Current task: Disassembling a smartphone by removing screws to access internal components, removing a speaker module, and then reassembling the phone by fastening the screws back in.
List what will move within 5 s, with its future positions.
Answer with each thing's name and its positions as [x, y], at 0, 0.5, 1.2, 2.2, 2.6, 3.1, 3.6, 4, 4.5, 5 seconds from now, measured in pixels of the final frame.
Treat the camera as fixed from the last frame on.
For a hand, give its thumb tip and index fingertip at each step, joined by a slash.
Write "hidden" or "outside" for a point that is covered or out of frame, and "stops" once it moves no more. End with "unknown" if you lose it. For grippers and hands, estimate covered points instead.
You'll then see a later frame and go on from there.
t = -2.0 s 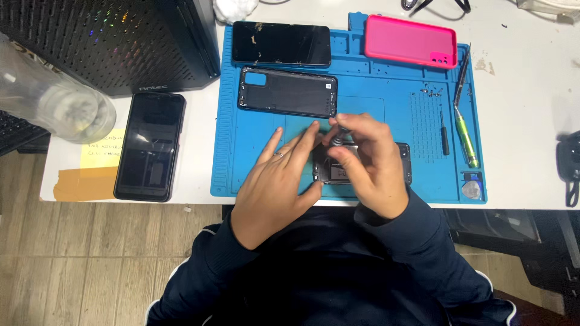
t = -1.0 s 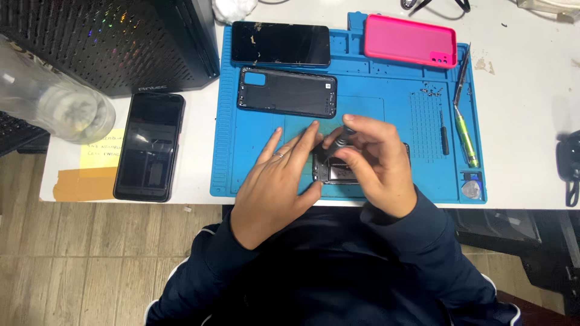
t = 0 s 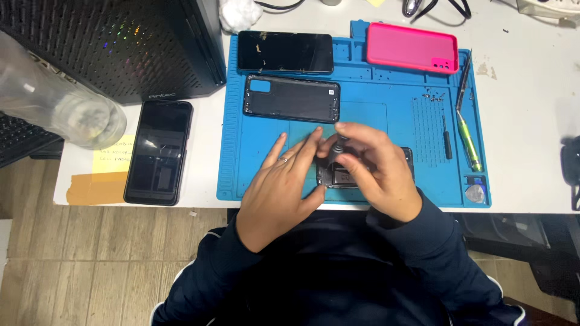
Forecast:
gray metal precision screwdriver: [337, 149] [374, 138] [362, 140] [453, 128] [418, 141] stops
small black screwdriver: [447, 141] [447, 141] [447, 141] [448, 136] [448, 134] [434, 136] [337, 152] [335, 152] [333, 154] [329, 153]
left hand: [323, 183]/[320, 129] [328, 187]/[326, 131] [330, 187]/[327, 131] [331, 189]/[330, 136] [333, 190]/[330, 135] [332, 189]/[327, 136] [330, 187]/[324, 134] [329, 186]/[323, 134] [330, 187]/[323, 133] [329, 185]/[325, 139]
right hand: [341, 158]/[338, 127] [371, 145]/[395, 111] [357, 147]/[378, 115] [442, 138]/[467, 120] [446, 143]/[457, 147] [443, 143]/[442, 143] [347, 146]/[339, 147] [346, 147]/[339, 148] [345, 151]/[327, 147] [320, 163]/[313, 151]

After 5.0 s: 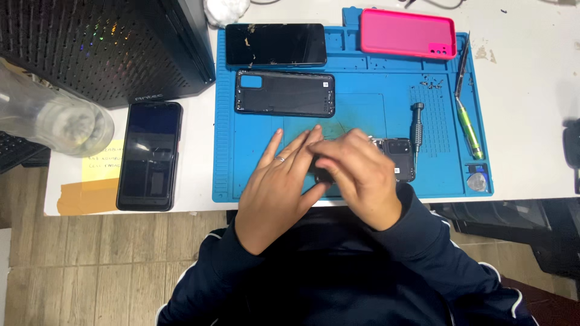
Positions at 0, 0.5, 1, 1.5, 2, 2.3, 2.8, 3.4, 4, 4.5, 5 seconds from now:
small black screwdriver: [327, 149] [323, 149] [325, 150] [321, 149] [321, 146] [319, 149] [323, 145] [379, 141] [487, 119] hidden hidden
left hand: [329, 182]/[323, 135] [328, 185]/[318, 127] [330, 184]/[318, 126] [331, 184]/[319, 126] [330, 185]/[318, 127] [329, 185]/[317, 127] [330, 184]/[318, 126] [329, 183]/[319, 129] [332, 184]/[326, 126] [331, 185]/[326, 135] [194, 153]/[156, 127]
right hand: [319, 161]/[311, 149] [330, 150]/[331, 139] [339, 147]/[335, 139] [338, 147]/[325, 140] [331, 149]/[323, 137] [337, 154]/[324, 138] [330, 148]/[333, 128] [378, 147]/[384, 122] [467, 128]/[485, 115] [448, 129]/[460, 129] [422, 134]/[423, 133]

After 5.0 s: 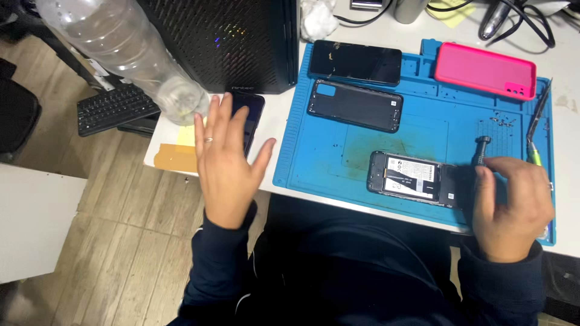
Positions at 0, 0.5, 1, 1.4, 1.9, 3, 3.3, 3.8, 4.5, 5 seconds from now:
gray metal precision screwdriver: [479, 156] [479, 156] [479, 156] [485, 154] [493, 145] [416, 151] [409, 150] [405, 148] [403, 149] [442, 144]
left hand: [272, 136]/[248, 110] [283, 137]/[259, 111] [408, 190]/[417, 147] [406, 200]/[417, 151] [386, 195]/[405, 143] [383, 189]/[395, 141] [381, 189]/[394, 139] [383, 191]/[392, 134] [383, 191]/[389, 129] [386, 193]/[395, 132]
right hand: [486, 164]/[486, 164] [485, 167]/[483, 167] [503, 166]/[506, 161] [471, 159]/[491, 171] [486, 152]/[520, 131] [411, 160]/[433, 124] [396, 160]/[416, 126] [400, 162]/[410, 122] [387, 160]/[406, 126] [433, 156]/[478, 116]

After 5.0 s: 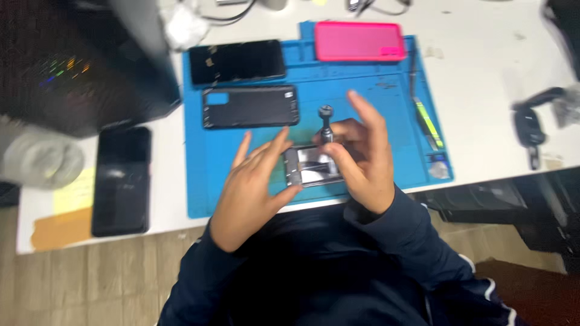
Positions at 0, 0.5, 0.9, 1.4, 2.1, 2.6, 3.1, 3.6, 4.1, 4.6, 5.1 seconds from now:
gray metal precision screwdriver: [326, 132] [406, 120] [401, 132] stops
green precision screwdriver: [428, 123] [428, 123] [427, 117] [432, 117] [440, 206] [432, 216] [469, 193] outside outside [454, 137] [329, 121]
left hand: [303, 188]/[288, 128] [301, 188]/[290, 129] [301, 190]/[290, 130] [301, 190]/[290, 131] [351, 207]/[350, 188] [376, 221]/[376, 192] [372, 182]/[375, 177] [362, 76]/[373, 84] [379, 64]/[390, 66] [315, 160]/[317, 151] [307, 197]/[301, 138]
right hand: [326, 143]/[349, 95] [401, 133]/[420, 117] [433, 131]/[437, 131] [439, 126]/[440, 126] [451, 206]/[457, 196] [438, 212]/[443, 202] [461, 199]/[467, 188] [567, 152]/[570, 152] [561, 144]/[575, 146] [464, 143]/[461, 138] [351, 114]/[346, 114]

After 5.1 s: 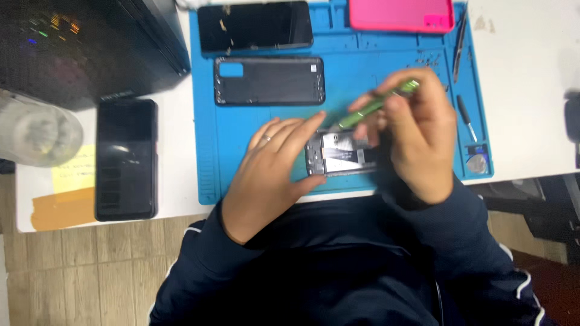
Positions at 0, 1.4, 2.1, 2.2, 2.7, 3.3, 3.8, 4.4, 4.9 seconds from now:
green precision screwdriver: [372, 108] [343, 125] [343, 125] [343, 125] [340, 125] [327, 122] [335, 122] stops
right hand: [390, 93]/[383, 93] [330, 117]/[348, 112] [333, 118]/[350, 113] [332, 121]/[348, 114] [331, 118]/[347, 112] [319, 119]/[321, 105] [340, 115]/[332, 100] [337, 118]/[337, 94] [340, 117]/[340, 86]

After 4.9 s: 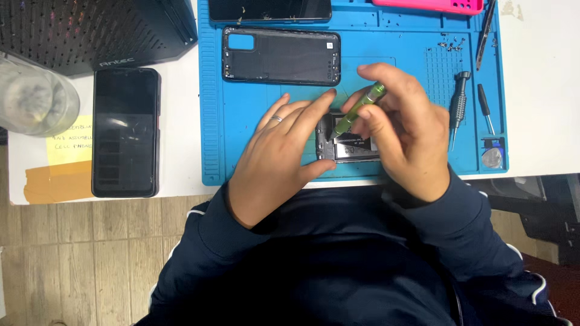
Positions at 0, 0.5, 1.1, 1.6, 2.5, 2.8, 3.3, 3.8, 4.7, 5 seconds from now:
green precision screwdriver: [357, 110] [351, 113] [348, 113] [351, 111] [349, 114] [347, 117] [354, 110] [354, 116] [351, 119] [351, 111]
left hand: [337, 170]/[331, 96] [336, 172]/[332, 98] [335, 172]/[332, 96] [336, 170]/[331, 96] [332, 169]/[325, 84] stops
right hand: [362, 104]/[365, 71] [333, 117]/[349, 79] [343, 115]/[341, 80] [334, 115]/[355, 70] [327, 124]/[348, 78] [336, 127]/[332, 89] [339, 113]/[360, 70] [326, 128]/[345, 87] [352, 118]/[350, 72] [333, 114]/[345, 74]

